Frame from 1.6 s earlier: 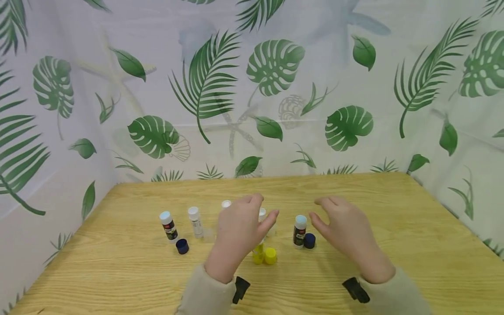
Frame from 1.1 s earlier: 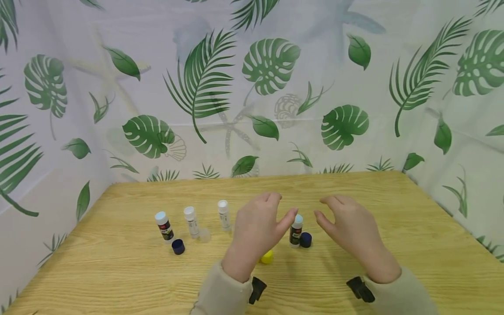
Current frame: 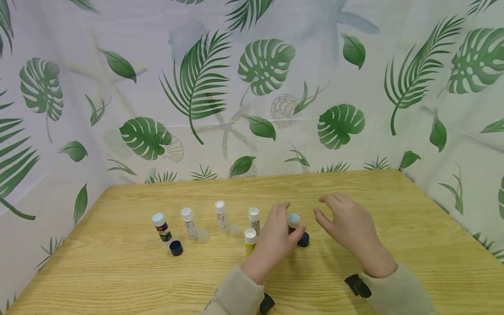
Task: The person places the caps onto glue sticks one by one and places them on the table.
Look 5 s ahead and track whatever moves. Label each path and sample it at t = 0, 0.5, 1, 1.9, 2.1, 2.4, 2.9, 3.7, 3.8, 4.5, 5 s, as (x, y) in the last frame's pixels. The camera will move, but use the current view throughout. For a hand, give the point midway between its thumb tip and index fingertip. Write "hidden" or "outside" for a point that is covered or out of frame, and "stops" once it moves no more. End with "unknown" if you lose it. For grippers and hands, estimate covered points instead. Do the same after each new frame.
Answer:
dark-labelled glue stick: (294, 228) (294, 228) (292, 229) (293, 233) (293, 233) (293, 231) (291, 216) (268, 198) (266, 198) (254, 209) (250, 209)
left hand: (301, 209) (299, 214) (301, 221) (299, 225) (298, 225) (299, 223) (298, 208) (278, 194) (277, 194) (267, 207) (264, 206)
right hand: (319, 203) (318, 204) (317, 204) (317, 204) (317, 204) (317, 204) (317, 205) (316, 205) (316, 205) (305, 200) (299, 200)

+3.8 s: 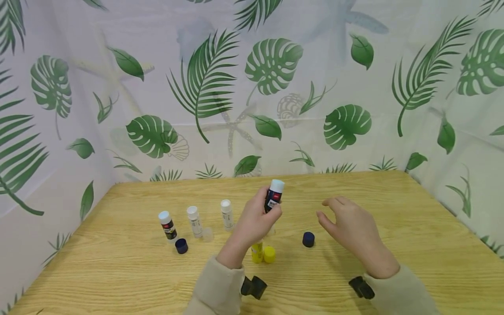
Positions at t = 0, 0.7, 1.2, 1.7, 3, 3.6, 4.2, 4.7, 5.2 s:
dark-labelled glue stick: (273, 198) (261, 208) (258, 208) (256, 209) (255, 210) stops
navy blue cap: (308, 239) (308, 239) (308, 239) (308, 239) (308, 238) (307, 237) (307, 237) (304, 226) (288, 205)
left hand: (284, 194) (274, 206) (270, 206) (268, 207) (265, 208) stops
right hand: (322, 205) (311, 201) (305, 200) (302, 216) (304, 228) (306, 232) (307, 229) (305, 221) (293, 204)

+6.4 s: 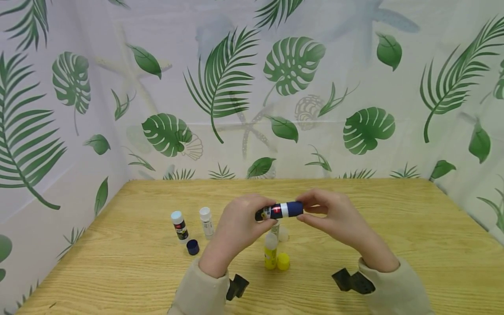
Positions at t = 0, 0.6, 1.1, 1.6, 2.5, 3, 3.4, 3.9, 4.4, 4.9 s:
dark-labelled glue stick: (272, 212) (275, 212) (275, 213) (275, 213) (275, 212) (278, 211) (281, 211) (281, 212) (285, 210) (300, 206)
navy blue cap: (295, 208) (294, 209) (294, 209) (294, 210) (293, 206) (295, 200) (295, 196) (294, 196) (299, 194) (315, 187)
right hand: (300, 206) (300, 206) (301, 207) (301, 207) (300, 203) (303, 193) (301, 191) (294, 196) (299, 193) (313, 186)

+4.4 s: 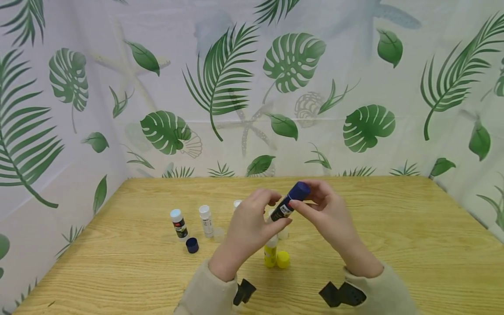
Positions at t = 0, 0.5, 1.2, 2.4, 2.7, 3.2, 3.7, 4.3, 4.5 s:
dark-labelled glue stick: (284, 207) (300, 204) (329, 196) (343, 207) stops
navy blue cap: (299, 192) (315, 184) (339, 180) (347, 191) stops
left hand: (291, 206) (282, 197) (276, 191) unknown
right hand: (299, 191) (313, 184) (334, 178) (346, 189) (347, 191) stops

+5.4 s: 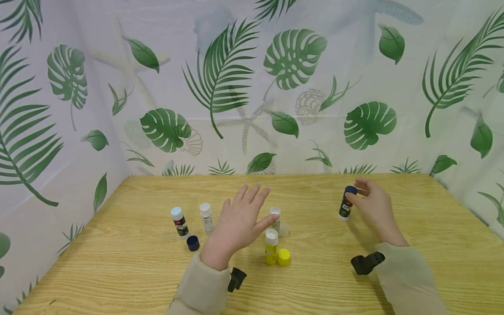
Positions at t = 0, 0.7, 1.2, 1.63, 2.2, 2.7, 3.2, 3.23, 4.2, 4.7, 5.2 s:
yellow glue stick: (271, 248) (271, 248) (271, 248) (271, 248) (271, 248) (271, 248) (270, 248) (270, 248) (268, 247) (263, 228) (258, 214)
right hand: (350, 182) (347, 174) (332, 178) (329, 190) (329, 196) (328, 199) (327, 200) (327, 200) (324, 200) (321, 205) (318, 208)

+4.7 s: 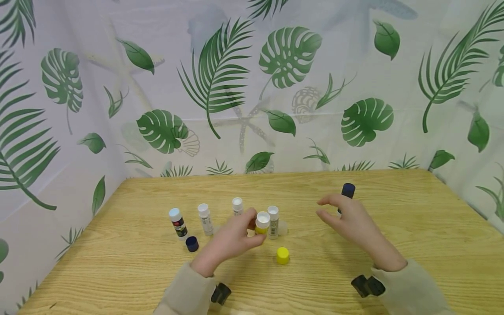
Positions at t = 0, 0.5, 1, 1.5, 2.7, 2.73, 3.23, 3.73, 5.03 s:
yellow glue stick: (261, 227) (256, 213) (258, 210) (259, 212) (261, 214) stops
yellow cap: (283, 255) (283, 255) (283, 255) (283, 255) (284, 259) (284, 260) (291, 268) (291, 268) (298, 223)
left hand: (271, 225) (266, 213) (266, 209) (267, 210) stops
right hand: (319, 203) (316, 206) (309, 211) (298, 223) (288, 253) (289, 254) (292, 260) (292, 260) (302, 217)

